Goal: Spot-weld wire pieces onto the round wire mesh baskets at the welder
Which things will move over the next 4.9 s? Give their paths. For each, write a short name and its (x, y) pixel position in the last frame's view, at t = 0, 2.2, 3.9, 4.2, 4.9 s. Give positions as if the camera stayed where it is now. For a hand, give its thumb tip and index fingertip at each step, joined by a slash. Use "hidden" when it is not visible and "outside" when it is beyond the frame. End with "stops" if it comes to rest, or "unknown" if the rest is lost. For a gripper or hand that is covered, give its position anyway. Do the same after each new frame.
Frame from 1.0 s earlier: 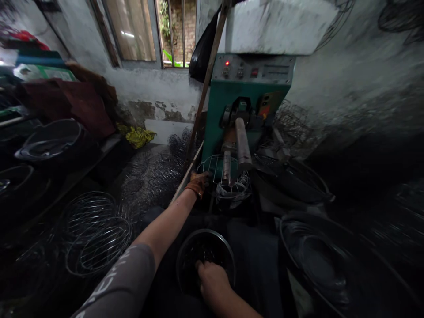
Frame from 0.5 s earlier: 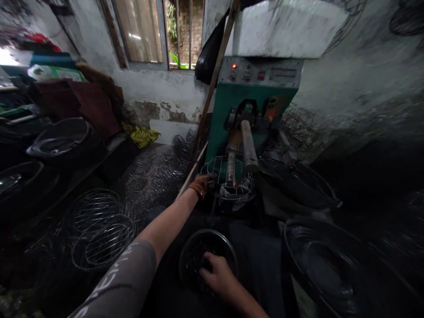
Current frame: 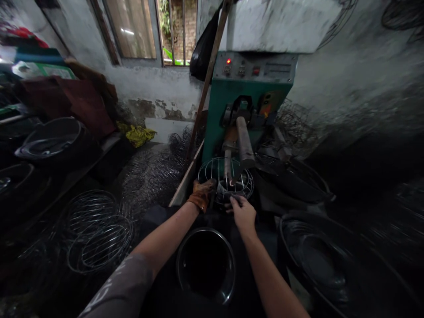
right hand: (230, 194)/(231, 197) (208, 286)/(195, 277) (222, 317)/(207, 312) (216, 255)/(216, 254) (225, 198)/(225, 202)

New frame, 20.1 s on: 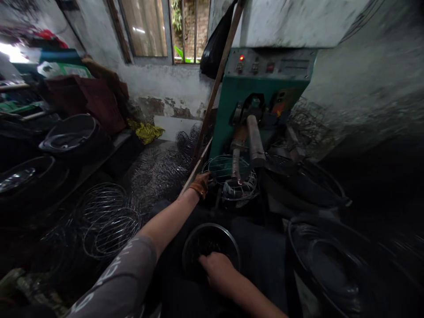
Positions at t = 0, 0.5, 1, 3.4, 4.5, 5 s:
small metal wire piece: hidden hidden hidden hidden (229, 212) (237, 197)
right hand: (211, 274)/(202, 266) (216, 306)/(207, 306) (230, 197)/(232, 202) (214, 273)/(201, 267) (228, 211)/(231, 214) (232, 194)/(234, 201)

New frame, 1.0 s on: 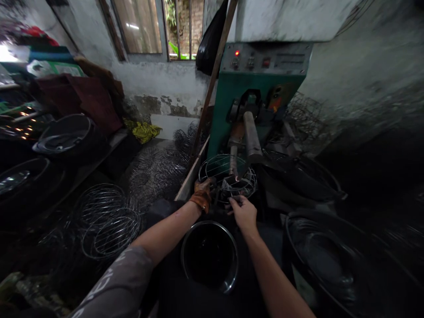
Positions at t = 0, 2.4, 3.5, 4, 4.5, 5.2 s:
small metal wire piece: hidden hidden (226, 209) (234, 195) (236, 187) (235, 187)
right hand: (227, 195)/(230, 199) (213, 270)/(201, 264) (226, 208)/(229, 211) (229, 192)/(232, 198) (232, 187)/(236, 192) (235, 192)/(236, 192)

